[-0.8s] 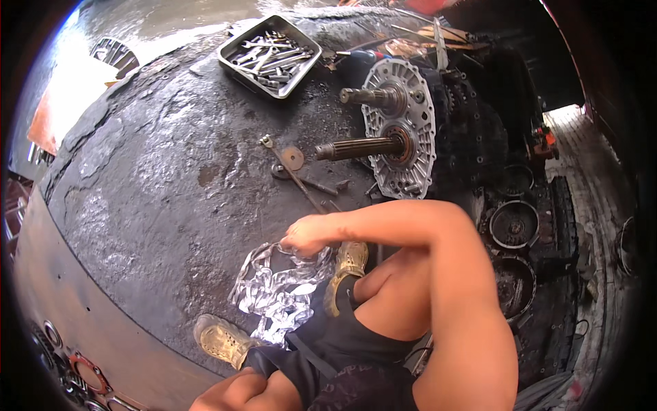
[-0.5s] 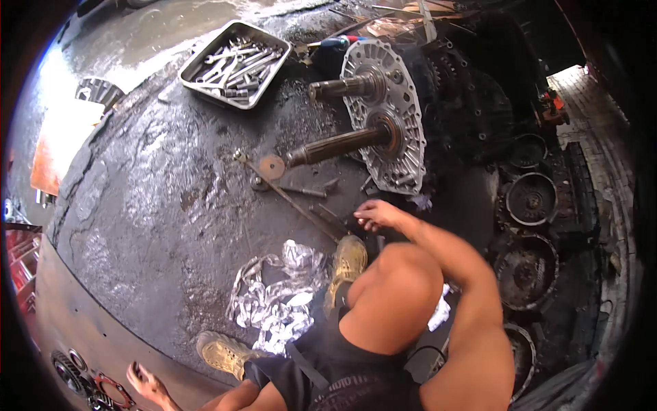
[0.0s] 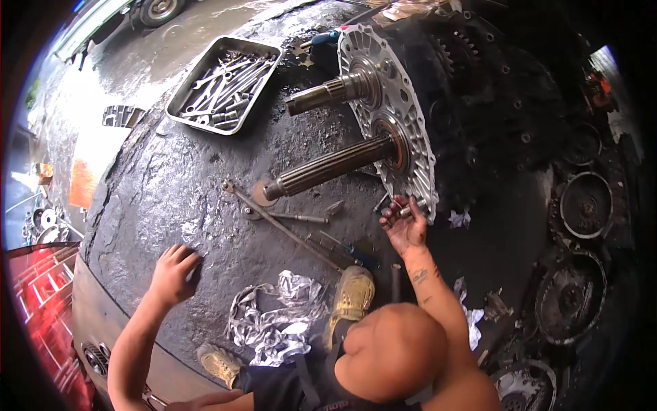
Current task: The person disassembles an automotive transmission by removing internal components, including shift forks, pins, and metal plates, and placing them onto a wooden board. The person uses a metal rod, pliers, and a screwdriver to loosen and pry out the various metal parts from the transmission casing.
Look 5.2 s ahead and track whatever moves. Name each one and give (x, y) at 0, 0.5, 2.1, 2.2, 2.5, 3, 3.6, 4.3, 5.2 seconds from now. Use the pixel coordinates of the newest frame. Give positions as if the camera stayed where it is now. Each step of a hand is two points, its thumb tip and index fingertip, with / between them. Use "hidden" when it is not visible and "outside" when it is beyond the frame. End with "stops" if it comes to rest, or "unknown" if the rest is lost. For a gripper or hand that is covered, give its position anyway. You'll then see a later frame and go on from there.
left hand: (197, 268)/(199, 262) (318, 190)/(305, 170) (310, 197)/(306, 185) (311, 199)/(307, 186) (310, 199)/(305, 171) (297, 200)/(302, 174) (306, 202)/(303, 168) (296, 198)/(301, 178) (298, 202)/(302, 171)
right hand: (413, 199)/(399, 202) (403, 195)/(404, 215) (339, 176)/(331, 167) (340, 177)/(331, 166) (330, 179)/(317, 161) (326, 178)/(319, 168) (324, 180)/(316, 164) (331, 181)/(322, 171) (326, 177)/(321, 169)

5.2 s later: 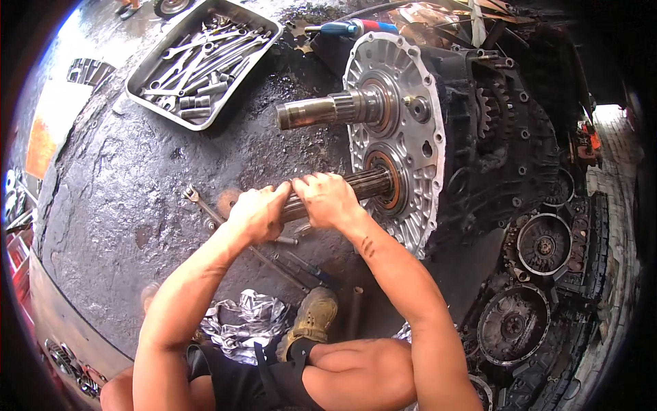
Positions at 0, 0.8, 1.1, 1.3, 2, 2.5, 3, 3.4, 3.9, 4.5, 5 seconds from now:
left hand: (272, 222)/(282, 188) (271, 222)/(282, 186) (276, 217)/(282, 190) (276, 232)/(287, 200) (333, 127)/(339, 86) (266, 233)/(260, 201) (270, 231)/(268, 212) (279, 229)/(271, 204) (285, 230)/(273, 212) (278, 223)/(271, 206) (282, 234)/(275, 210)
right hand: (308, 199)/(304, 188) (305, 196)/(300, 183) (311, 203)/(304, 190) (314, 211)/(303, 194) (293, 203)/(290, 187) (292, 202)/(292, 188) (306, 206)/(300, 192) (307, 203)/(298, 184) (312, 200)/(300, 183) (314, 200)/(306, 183) (311, 210)/(305, 194)

